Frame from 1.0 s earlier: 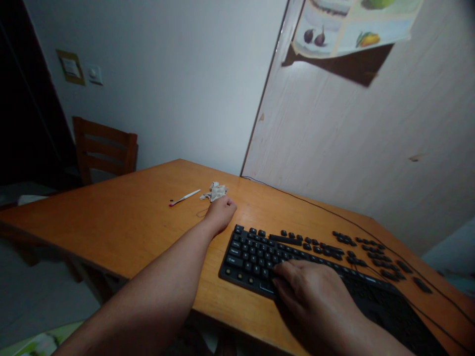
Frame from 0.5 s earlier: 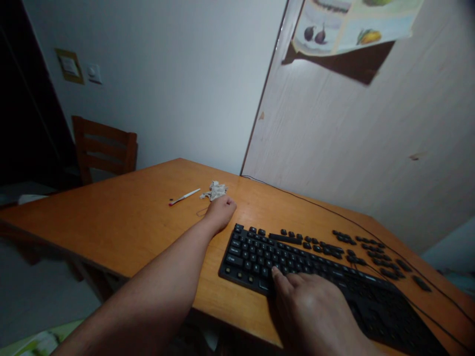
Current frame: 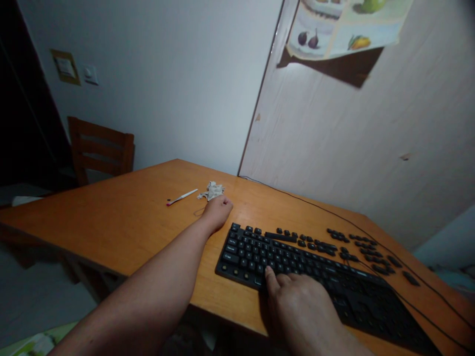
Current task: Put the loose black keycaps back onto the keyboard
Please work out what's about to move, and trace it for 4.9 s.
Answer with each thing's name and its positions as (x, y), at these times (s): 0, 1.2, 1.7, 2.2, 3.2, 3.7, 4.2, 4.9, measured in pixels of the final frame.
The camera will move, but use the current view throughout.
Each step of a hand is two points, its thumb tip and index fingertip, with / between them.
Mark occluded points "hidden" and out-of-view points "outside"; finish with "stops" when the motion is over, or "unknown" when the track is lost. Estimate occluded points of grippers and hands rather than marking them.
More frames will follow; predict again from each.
small black keycap: (279, 230) (279, 230) (279, 230) (279, 230) (277, 227) (275, 229) (279, 266) hidden
left hand: (231, 206)/(230, 210) (231, 205)/(227, 208) (241, 206)/(236, 206) (284, 227)/(278, 226) (275, 230)/(272, 232) (275, 233)/(272, 232) (281, 276)/(276, 272) (279, 280)/(273, 278)
right hand: (286, 293)/(266, 272) (399, 220)/(386, 221) (443, 235)/(427, 239) unknown

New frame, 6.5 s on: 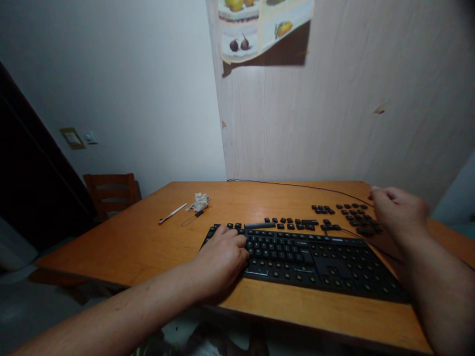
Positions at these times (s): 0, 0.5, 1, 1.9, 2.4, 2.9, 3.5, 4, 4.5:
small black keycap: (266, 220) (266, 220) (266, 220) (266, 220) (266, 220) (266, 220) (267, 218) (265, 214) (256, 240)
left hand: (249, 262)/(240, 269) (249, 273)/(243, 271) (252, 284)/(244, 275) (239, 268)/(239, 273) (257, 219)/(259, 220) (264, 219)/(264, 219) (266, 219)/(266, 219) (264, 216)/(263, 216) (257, 245)/(256, 243)
right hand: (373, 190)/(371, 199) (373, 191)/(371, 199) (372, 191)/(369, 199) (371, 192)/(372, 203) (366, 192)/(367, 204) (363, 191)/(367, 207) stops

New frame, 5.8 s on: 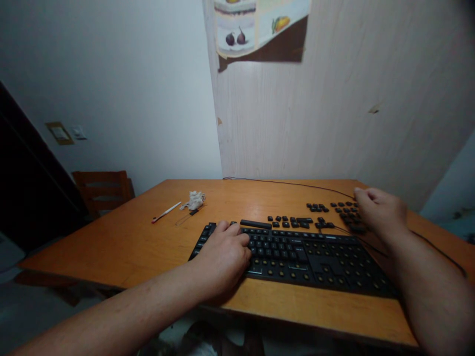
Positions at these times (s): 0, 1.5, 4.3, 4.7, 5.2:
left hand: (252, 260)/(242, 265) (251, 270)/(243, 270) (208, 195)/(211, 197) (211, 196)/(213, 199) (212, 197)/(213, 200)
right hand: (357, 191)/(359, 203) (357, 191)/(358, 203) (334, 195)/(335, 200) (285, 215)/(285, 215) (275, 221)/(273, 220)

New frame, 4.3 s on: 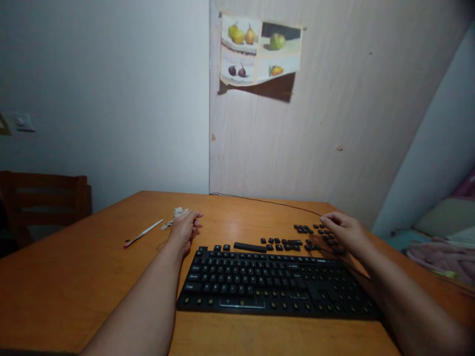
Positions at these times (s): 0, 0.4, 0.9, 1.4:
right hand: (321, 219)/(321, 224) (279, 238)/(278, 238) (269, 244)/(265, 242) (267, 244)/(265, 244)

